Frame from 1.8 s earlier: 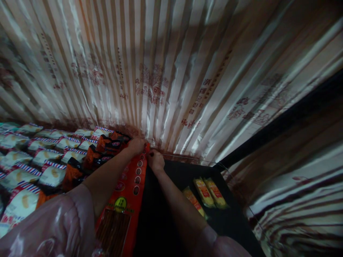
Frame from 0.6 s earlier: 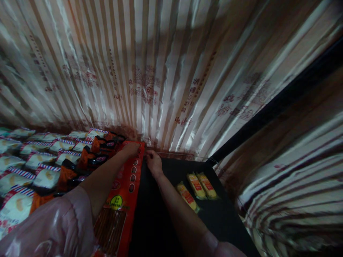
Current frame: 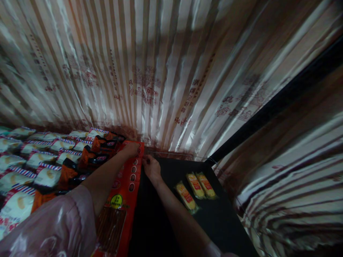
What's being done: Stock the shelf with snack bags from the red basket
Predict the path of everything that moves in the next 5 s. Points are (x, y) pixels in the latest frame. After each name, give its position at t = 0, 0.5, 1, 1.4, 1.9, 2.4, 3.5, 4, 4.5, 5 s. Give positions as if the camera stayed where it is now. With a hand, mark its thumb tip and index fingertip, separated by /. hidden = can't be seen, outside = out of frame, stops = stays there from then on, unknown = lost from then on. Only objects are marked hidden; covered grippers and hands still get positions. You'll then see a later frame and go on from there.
left hand: (137, 154)/(138, 151) (136, 154)/(138, 150) (137, 155)/(139, 150) (137, 155)/(138, 151) (136, 154)/(138, 151) (135, 161)/(137, 161) (131, 168)/(135, 164) (132, 166)/(135, 163) stops
right hand: (144, 160)/(142, 159) (142, 160)/(141, 159) (141, 160)/(141, 161) (142, 161)/(142, 162) (141, 161)/(142, 162) (141, 161)/(141, 163) (142, 162)/(141, 162) (140, 162)/(139, 168) (139, 166)/(140, 167) (139, 167)/(139, 168)

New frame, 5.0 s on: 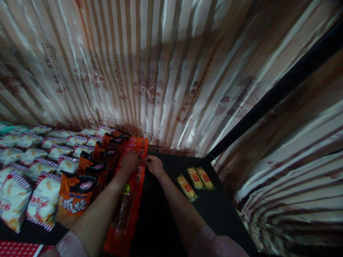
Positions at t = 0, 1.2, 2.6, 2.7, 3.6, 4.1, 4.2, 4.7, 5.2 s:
left hand: (138, 160)/(140, 159) (138, 161)/(140, 159) (133, 171)/(140, 164) stops
right hand: (144, 161)/(144, 162) (144, 161)/(144, 162) (144, 161)/(144, 162) (145, 160)/(144, 161) (143, 168)/(143, 169) stops

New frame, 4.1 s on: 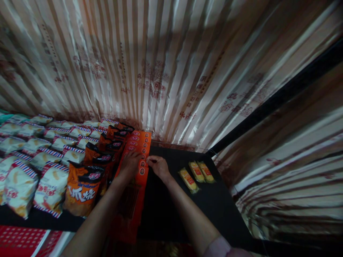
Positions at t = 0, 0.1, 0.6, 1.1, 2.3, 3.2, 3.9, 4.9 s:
left hand: (137, 162)/(145, 157) (137, 162)/(144, 157) (138, 162)/(144, 157) (137, 161)/(143, 155) (134, 170)/(140, 164) stops
right hand: (148, 161)/(145, 161) (148, 161)/(145, 161) (148, 162)/(148, 160) (147, 162)/(149, 161) (148, 160)/(148, 161) (148, 168)/(148, 169) stops

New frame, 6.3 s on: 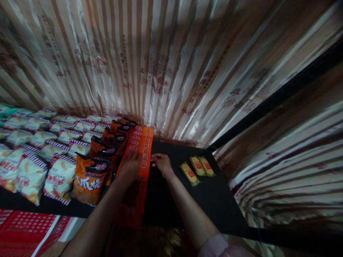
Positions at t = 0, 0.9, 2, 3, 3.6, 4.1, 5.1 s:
left hand: (137, 163)/(142, 157) (137, 163)/(142, 157) (137, 162)/(141, 156) (141, 166)/(145, 166) (138, 169)/(145, 166) stops

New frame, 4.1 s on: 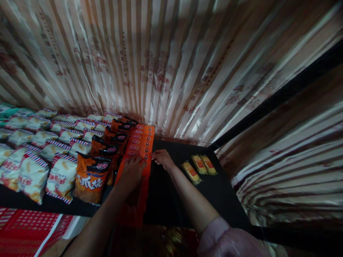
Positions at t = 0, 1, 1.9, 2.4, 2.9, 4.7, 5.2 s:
orange spicy strip snack packet: (135, 189) (134, 190) (131, 185) (126, 196) stops
left hand: (139, 170)/(146, 165) (140, 169)/(147, 165) (144, 175)/(152, 171) unknown
right hand: (151, 155)/(151, 157) (152, 161)/(150, 160) (165, 187)/(160, 186) outside/(164, 256) outside (179, 256)/(177, 254) outside

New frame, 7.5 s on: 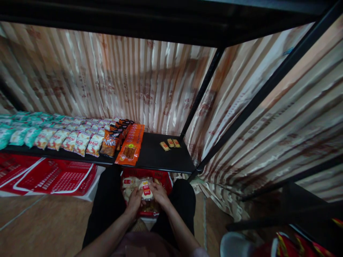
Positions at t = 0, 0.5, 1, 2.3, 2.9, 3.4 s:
round white pastry in clear wrapper with red label: (146, 189) (147, 175) (150, 159) (152, 139) (152, 135) (152, 133)
left hand: (143, 188)/(144, 190) (145, 173)/(146, 175) (148, 158)/(147, 158) unknown
right hand: (148, 183)/(147, 189) (151, 171)/(151, 178) (153, 159)/(152, 162) (155, 142)/(154, 143) (155, 137)/(155, 139) (155, 135)/(155, 137)

